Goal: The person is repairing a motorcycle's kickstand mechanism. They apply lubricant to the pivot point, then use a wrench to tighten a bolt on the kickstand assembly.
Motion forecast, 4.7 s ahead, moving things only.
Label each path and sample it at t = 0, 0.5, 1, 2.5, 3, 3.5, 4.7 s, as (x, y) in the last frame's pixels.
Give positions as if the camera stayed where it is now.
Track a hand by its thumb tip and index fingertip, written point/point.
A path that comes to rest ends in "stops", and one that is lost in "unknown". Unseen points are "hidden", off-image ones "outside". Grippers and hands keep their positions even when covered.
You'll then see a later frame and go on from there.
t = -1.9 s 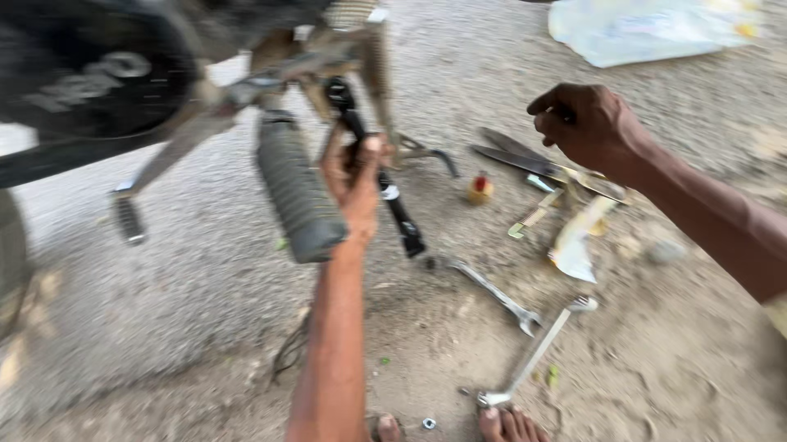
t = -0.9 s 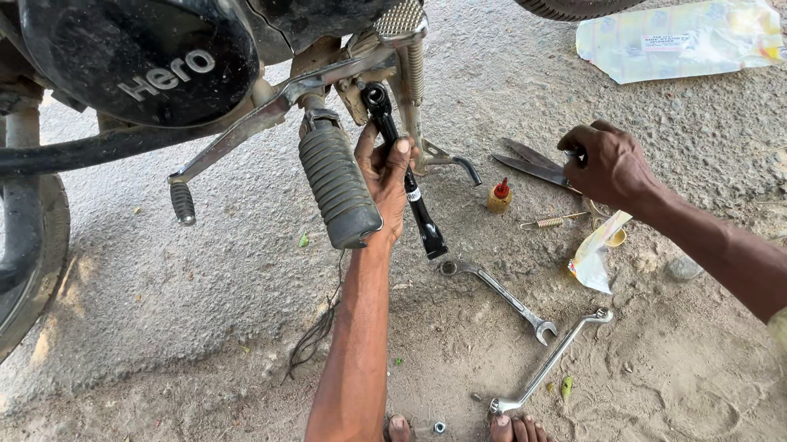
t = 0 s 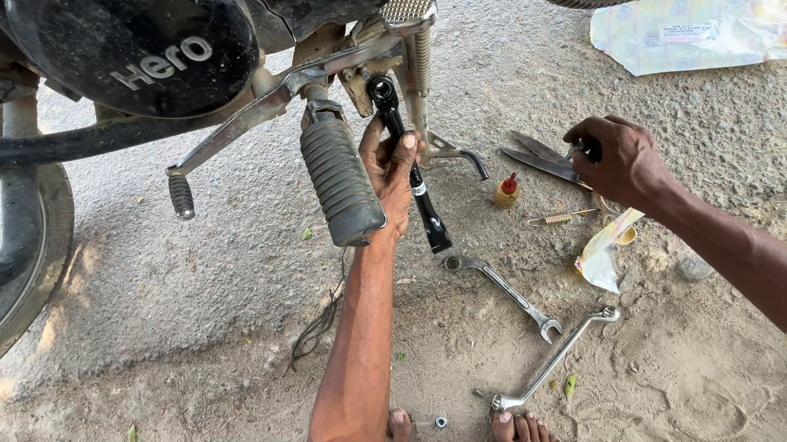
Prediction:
black kickstand: (411, 166) (384, 153) (355, 201) hidden (367, 184) stops
silver bolt: (577, 145) (476, 118) (494, 174) hidden hidden (486, 259) (470, 275)
oil bottle with red nozzle: (507, 192) (507, 192) (507, 192) hidden hidden (549, 211) (531, 321)
left hand: (409, 137)/(391, 109) (388, 133)/(370, 107) (345, 177)/(335, 152) unknown
right hand: (570, 151)/(565, 139) (492, 126)/(487, 113) (505, 175)/(513, 163) unknown

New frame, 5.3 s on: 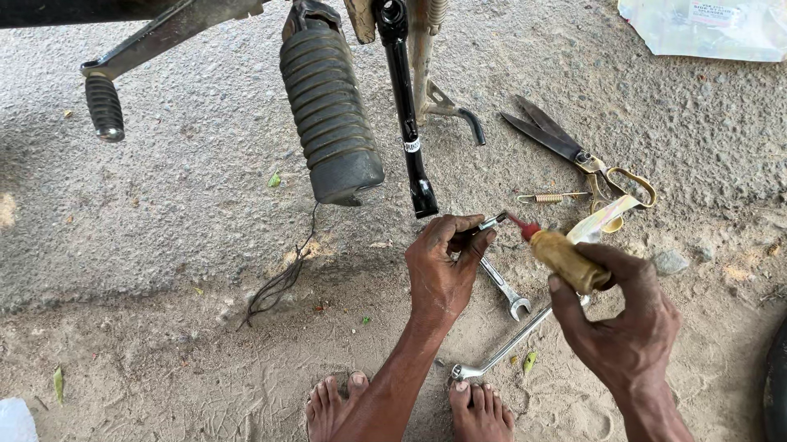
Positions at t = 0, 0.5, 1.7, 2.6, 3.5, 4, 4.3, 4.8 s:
black kickstand: (406, 108) (406, 108) (406, 108) (404, 81) (425, 95) (420, 87) (419, 79) (414, 212)
silver bolt: (492, 221) (489, 219) (458, 198) outside (398, 14) stops
oil bottle with red nozzle: (563, 257) (563, 261) (636, 141) stops
left hand: (489, 236)/(481, 226) (489, 234)/(480, 225) (449, 211)/(460, 210) (408, 106)/(398, 101) (420, 126)/(413, 118) (421, 131)/(408, 122) (418, 127)/(406, 104) (417, 126)/(404, 99)
right hand: (557, 280)/(585, 253) (554, 286)/(587, 257) (670, 157)/(673, 163) outside (405, 32)/(414, 11) (397, 27)/(405, 5) (395, 27)/(404, 6) (386, 43)/outside

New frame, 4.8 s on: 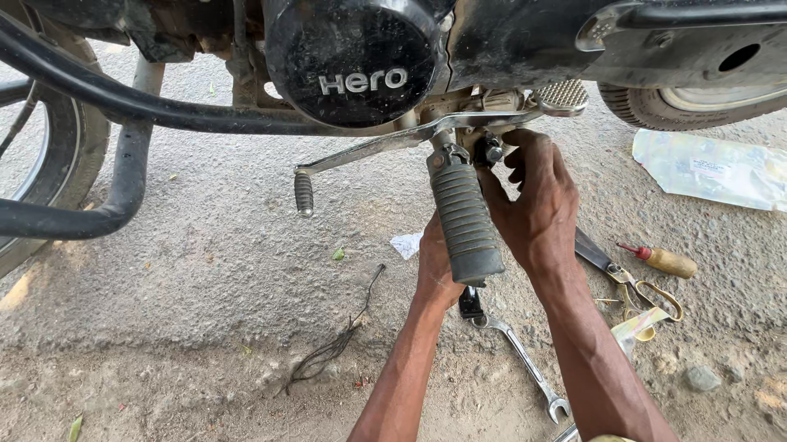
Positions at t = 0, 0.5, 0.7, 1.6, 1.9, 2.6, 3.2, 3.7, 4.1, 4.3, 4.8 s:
black kickstand: (472, 303) (471, 302) (472, 303) (474, 216) (473, 220) (469, 236) stops
silver bolt: (494, 152) (494, 153) (492, 149) (484, 144) (482, 144) (485, 155) (484, 156) (475, 146) stops
left hand: (491, 230)/(480, 208) (488, 236)/(478, 220) (485, 234)/(476, 219) (474, 234)/(468, 222) (463, 228)/(463, 220) (448, 228)/(449, 216) (442, 225)/(447, 216) (459, 223)/(458, 209) (446, 219)/(450, 209) (444, 220)/(450, 218) (463, 222)/(461, 209)
right hand: (483, 170)/(510, 141) (484, 165)/(509, 139) (481, 159)/(508, 168) (482, 145)/(506, 176) (482, 149)/(506, 164) (485, 150)/(508, 141) (484, 153)/(509, 136) (475, 155)/(495, 171) (471, 166)/(491, 172) (480, 146)/(507, 132) (474, 166)/(492, 190)

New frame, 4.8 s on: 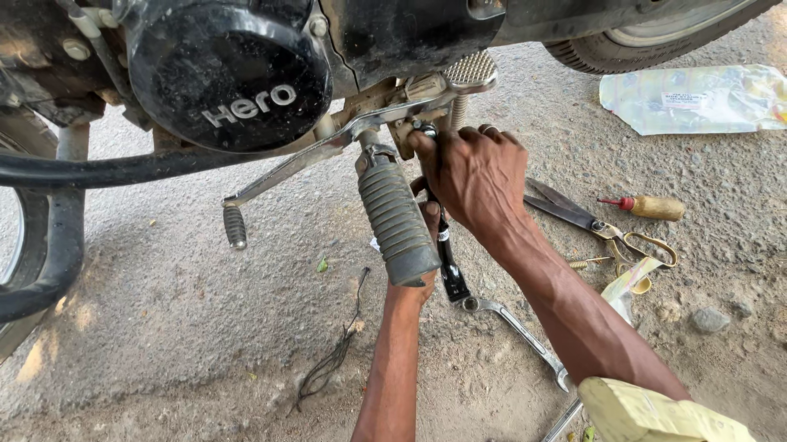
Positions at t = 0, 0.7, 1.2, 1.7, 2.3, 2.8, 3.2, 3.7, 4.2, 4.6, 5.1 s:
black kickstand: (443, 226) (442, 226) (443, 230) (443, 229) (443, 230) (443, 233) (442, 234) (434, 211) stops
combination wrench with open end: (521, 331) (521, 331) (521, 331) (521, 331) (521, 331) (521, 331) (521, 331) (521, 331) (517, 333) (565, 205) (533, 157)
left hand: (433, 208)/(432, 194) (430, 213)/(429, 201) (432, 208)/(426, 194) (417, 205)/(425, 193) (427, 209)/(426, 197) (433, 212)/(435, 201) (421, 211)/(424, 195) (435, 209)/(421, 195) (431, 210)/(423, 190) (432, 211)/(440, 217) (430, 223)/(444, 231)
right hand: (427, 150)/(453, 170) (428, 153)/(458, 178) (418, 136)/(440, 129) (418, 131)/(442, 131) (415, 135)/(444, 127) (419, 132)/(440, 121) (415, 129)/(441, 136) (573, 226)/(560, 226) (534, 342)/(528, 329) (567, 191)/(562, 207) (501, 148)/(518, 145)

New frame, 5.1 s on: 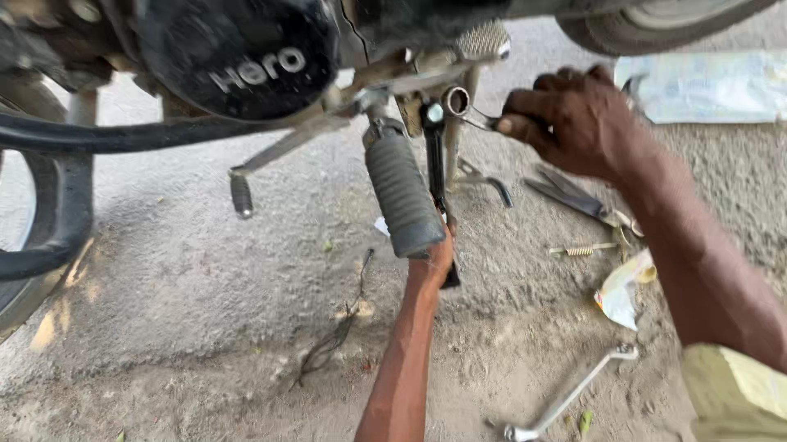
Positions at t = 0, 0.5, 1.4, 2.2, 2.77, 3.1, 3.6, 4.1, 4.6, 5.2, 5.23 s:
black kickstand: (438, 190) (428, 186) (427, 187) (429, 182) (431, 188) (427, 188) (427, 190) (433, 181) (440, 172) stops
combination wrench with open end: (541, 123) (525, 254) (517, 263) stops
double ring wrench: (574, 393) (574, 393) (574, 393) (558, 326) (580, 264) (550, 233) (543, 236) (546, 168) (512, 76) (520, 150) (512, 169)
left hand: (435, 205)/(449, 213) (414, 202)/(437, 222) (411, 196)/(436, 214) (429, 197)/(440, 206) (432, 210)/(443, 213) (438, 200)/(455, 205) (416, 198)/(435, 205) (436, 207)/(446, 221) (443, 216)/(446, 219) (447, 214)/(449, 213) (446, 215)/(447, 210)
right hand: (510, 125)/(527, 124) (525, 272)/(507, 258) (597, 301)/(628, 320) (558, 310)/(552, 290) (586, 263)/(566, 262) (549, 268)/(528, 238) (544, 270)/(521, 246) (537, 156)/(538, 178) (495, 84)/(520, 66) (496, 130)/(501, 145) (494, 136)/(497, 152)

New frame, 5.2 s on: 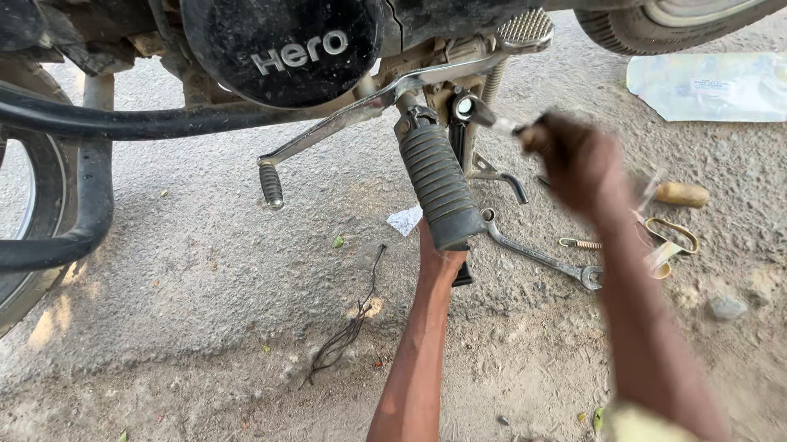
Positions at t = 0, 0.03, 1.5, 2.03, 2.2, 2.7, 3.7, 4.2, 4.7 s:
black kickstand: (460, 166) (460, 167) (454, 174) (450, 183) (451, 178) (470, 182) (433, 199) (433, 196) (437, 202)
double ring wrench: (556, 145) (548, 164) (582, 82) (534, 182) (526, 173) (610, 122) (555, 89) (553, 92) (537, 138)
left hand: (462, 211)/(463, 211) (461, 212)/(462, 207) (461, 224)/(457, 229) (452, 202)/(455, 203) (451, 187)/(459, 203) (467, 179)/(480, 208) (422, 193)/(439, 215) (426, 197)/(445, 221) (428, 203)/(445, 226)
right hand: (521, 126)/(523, 142) (519, 132)/(520, 148) (536, 110)/(603, 105) (511, 160)/(533, 211) (504, 155)/(524, 203) (583, 122)/(616, 153) (539, 105)/(576, 94) (552, 106)/(615, 79) (544, 147)/(588, 155)

